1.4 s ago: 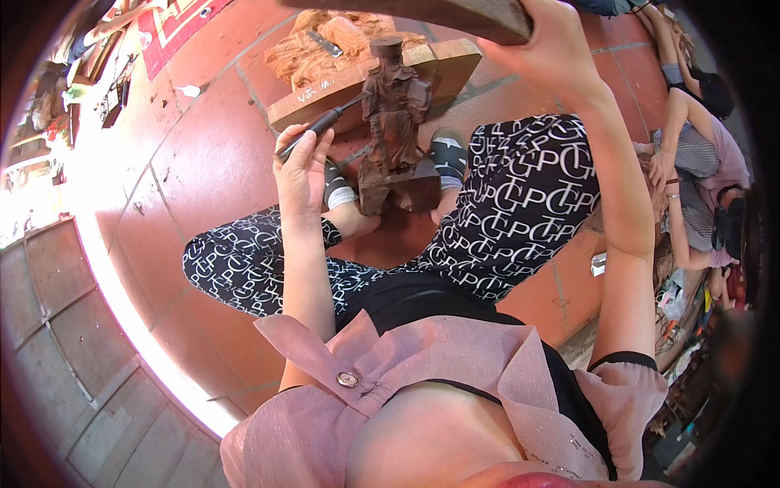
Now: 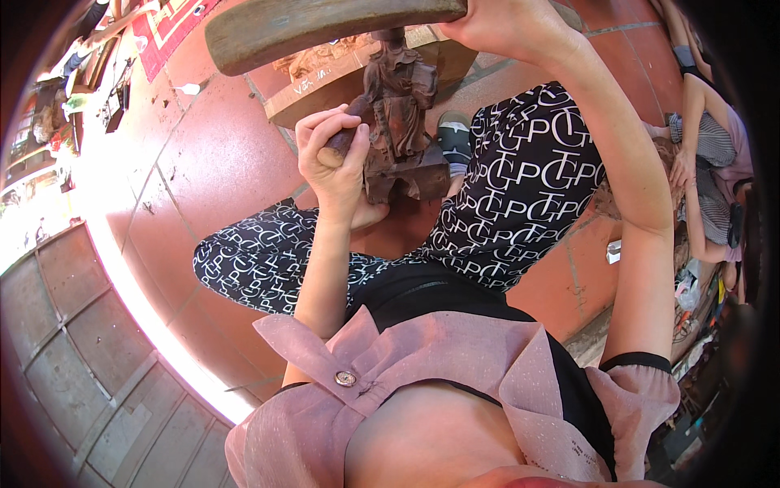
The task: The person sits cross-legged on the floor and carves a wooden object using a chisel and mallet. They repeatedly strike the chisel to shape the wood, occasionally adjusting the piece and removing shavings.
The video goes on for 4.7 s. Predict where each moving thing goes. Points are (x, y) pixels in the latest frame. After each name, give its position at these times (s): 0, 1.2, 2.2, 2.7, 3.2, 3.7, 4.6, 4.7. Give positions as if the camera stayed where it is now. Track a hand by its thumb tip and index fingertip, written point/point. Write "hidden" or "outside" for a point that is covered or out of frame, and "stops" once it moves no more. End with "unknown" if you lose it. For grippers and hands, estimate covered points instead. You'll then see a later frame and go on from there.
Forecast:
dark-handled chisel: (346, 132) (353, 127) (342, 127) (358, 126) (354, 128) (350, 129) (361, 121) (363, 121)
flat wooden mallet: (360, 20) (323, 117) (348, 86) (316, 109) (355, 116) (363, 70) (356, 91) (350, 96)
left hand: (364, 129)/(355, 121) (381, 111)/(369, 104) (373, 117)/(360, 107) (381, 112)/(375, 104) (388, 103)/(374, 95) (374, 124)/(362, 116) (388, 106)/(379, 102) (391, 106)/(383, 102)
right hand: (444, 15)/outside (381, 31)/(357, 30) (434, 21)/outside (426, 33)/(382, 3) (419, 30)/(398, 25) (451, 20)/outside (442, 23)/(409, 4) (441, 25)/(407, 5)

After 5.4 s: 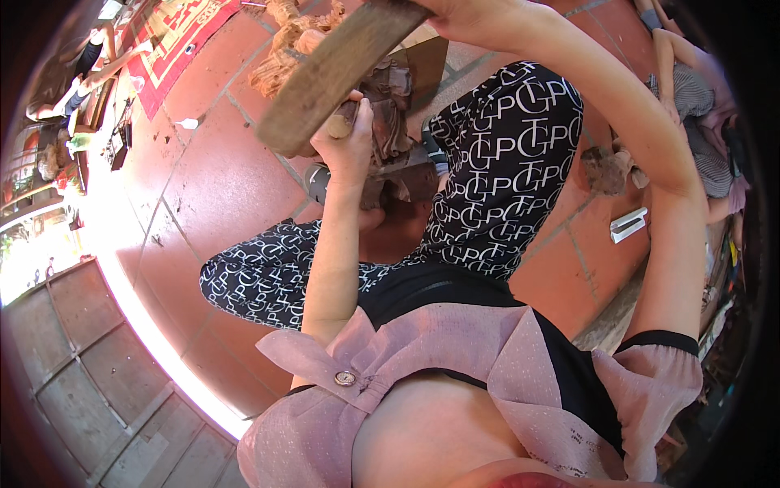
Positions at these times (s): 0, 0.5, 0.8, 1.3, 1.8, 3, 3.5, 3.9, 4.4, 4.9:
dark-handled chisel: (345, 118) (362, 150) (387, 124) (390, 124) (402, 150) (430, 127) (426, 122) (409, 124) hidden hidden
flat wooden mallet: (344, 68) (377, 18) (431, 15) outside outside (462, 5) (485, 68) (465, 93) (461, 84) (462, 84)
dark carved wooden statue: (392, 129) (392, 129) (365, 112) (359, 119) (316, 143) stops
left hand: (371, 104)/(356, 98) (381, 155)/(372, 137) (398, 140)/(382, 115) (403, 134)/(364, 94) (409, 168)/(399, 148) (432, 123)/(426, 121) (434, 117)/(424, 117) (422, 123)/(409, 117) (422, 136)/(409, 116) (424, 134)/(410, 115)
right hand: (394, 3)/(369, 2) (424, 6)/outside (465, 20)/outside (490, 20)/outside (483, 18)/outside (491, 25)/outside (480, 42)/(462, 25) (470, 54)/(452, 44) stops

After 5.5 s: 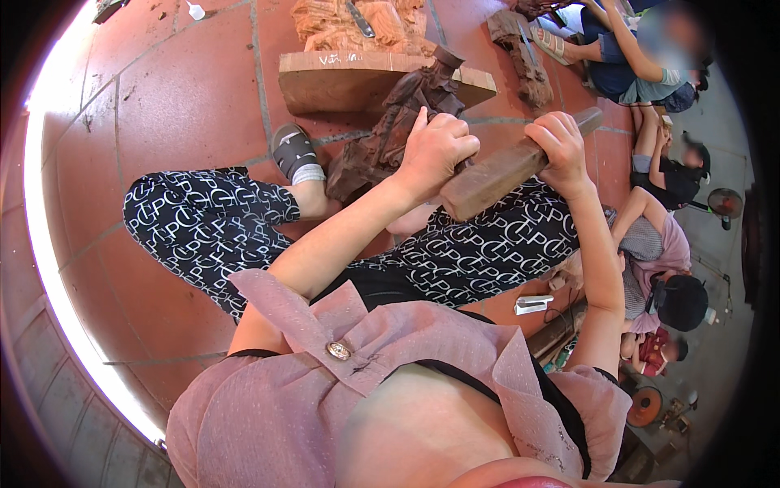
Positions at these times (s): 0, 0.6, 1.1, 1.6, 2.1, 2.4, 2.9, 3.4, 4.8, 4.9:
dark-handled chisel: (462, 162) hidden hidden hidden hidden (441, 165) (449, 164) (394, 150) (346, 118) (337, 119)
flat wooden mallet: (514, 166) (510, 148) (511, 150) (505, 151) (504, 157) (512, 157) (506, 172) (527, 121) (536, 105) (529, 102)
dark carved wooden statue: (392, 126) (392, 126) (392, 126) (392, 126) (392, 126) (392, 126) (392, 126) (442, 119) (409, 133) (409, 133)
left hand: (464, 163)/(463, 154) (465, 159)/(458, 141) (465, 158)/(463, 142) (457, 154)/(453, 140) (458, 172)/(458, 152) (456, 161)/(454, 147) (458, 161)/(453, 152) (419, 150)/(412, 144) (344, 120)/(333, 100) (329, 119)/(316, 100)
right hand: (529, 143)/(530, 132) (535, 139)/(537, 124) (534, 141)/(538, 123) (529, 140)/(536, 127) (533, 142)/(534, 129) (533, 144)/(542, 129) (527, 146)/(533, 132) (551, 130)/(560, 109) (543, 125)/(561, 108) (540, 123)/(557, 106)

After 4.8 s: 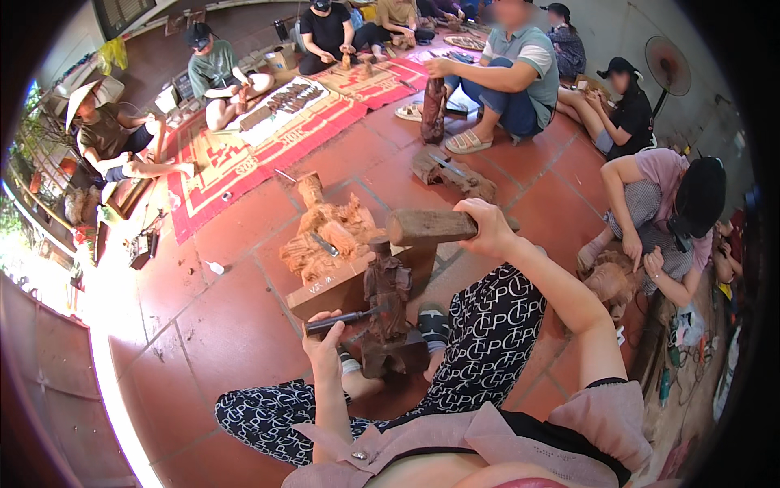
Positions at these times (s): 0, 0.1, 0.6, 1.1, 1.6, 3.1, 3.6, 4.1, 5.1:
dark-handled chisel: (340, 321) (334, 324) (319, 333) (296, 315) (351, 284) (378, 297) (370, 295) (373, 307) (444, 287)
flat wooden mallet: (445, 227) (438, 231) (426, 251) (474, 201) hidden (452, 341) hidden hidden hidden
left hand: (339, 323)/(326, 313) (329, 326)/(316, 318) (320, 336)/(302, 327) (274, 315)/(272, 309) (360, 273)/(353, 270) (370, 275)/(363, 275) (368, 277)/(360, 280) (369, 283)/(356, 281) (469, 278)/(467, 254)
right hand: (458, 236)/(456, 214) (455, 236)/(452, 217) (436, 239)/(429, 233) (473, 235)/(478, 223) unknown

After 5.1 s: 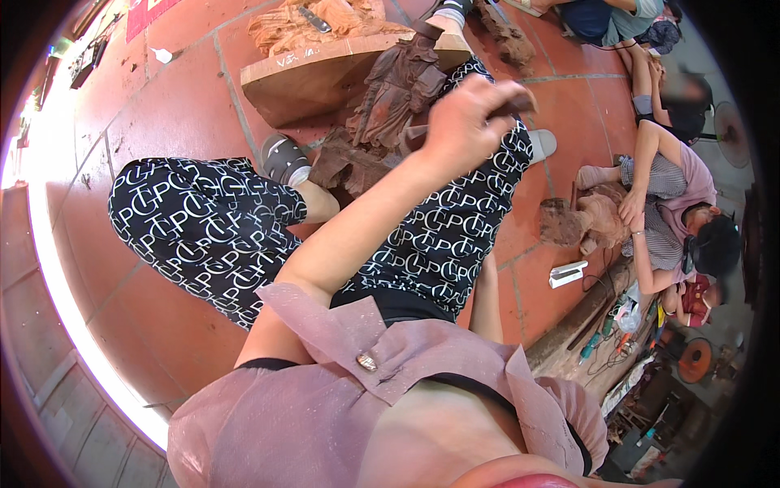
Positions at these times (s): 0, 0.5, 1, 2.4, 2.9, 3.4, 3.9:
dark-handled chisel: (469, 118) (516, 145) (459, 96) (424, 144) (392, 108) (339, 75) (351, 75)
flat wooden mallet: hidden (528, 216) (532, 188) (485, 188) (488, 165) (517, 144) (512, 144)
left hand: (507, 125)/(520, 95) (508, 145)/(533, 137) (476, 116)/(501, 118) (430, 143)/(428, 136) (394, 103)/(397, 98) (343, 74)/(322, 70) (362, 75)/(341, 67)
right hand: (469, 221)/(466, 213) (494, 235)/(498, 228) (507, 210)/(522, 206) (504, 187)/(511, 178) (493, 190)/(504, 177) (491, 184)/(504, 168) (490, 186)/(503, 168)

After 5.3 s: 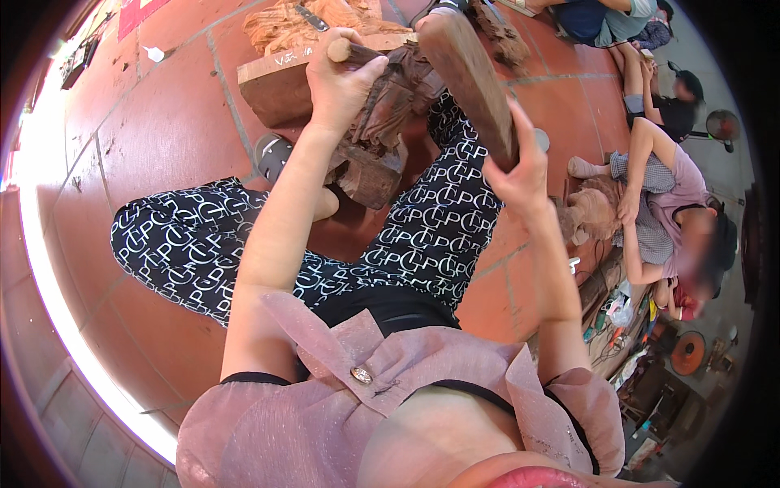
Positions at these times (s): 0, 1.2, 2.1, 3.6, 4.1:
dark-handled chisel: (361, 56) (376, 84) (395, 101) (493, 133) (451, 125)
flat wooden mallet: (475, 95) (546, 164) (525, 104) (504, 218) (504, 231)
dark carved wooden statue: (390, 116) (410, 109) (424, 124) (407, 109) (407, 109)
left hand: (382, 60)/(361, 47) (391, 98)/(382, 89) (406, 129)/(389, 104) (499, 152)/(495, 130) (493, 152)/(494, 142)
right hand: (491, 153)/(508, 100) (526, 180)/(537, 146) (514, 91)/(507, 88) (487, 228)/(497, 211) (495, 241)/(490, 209)

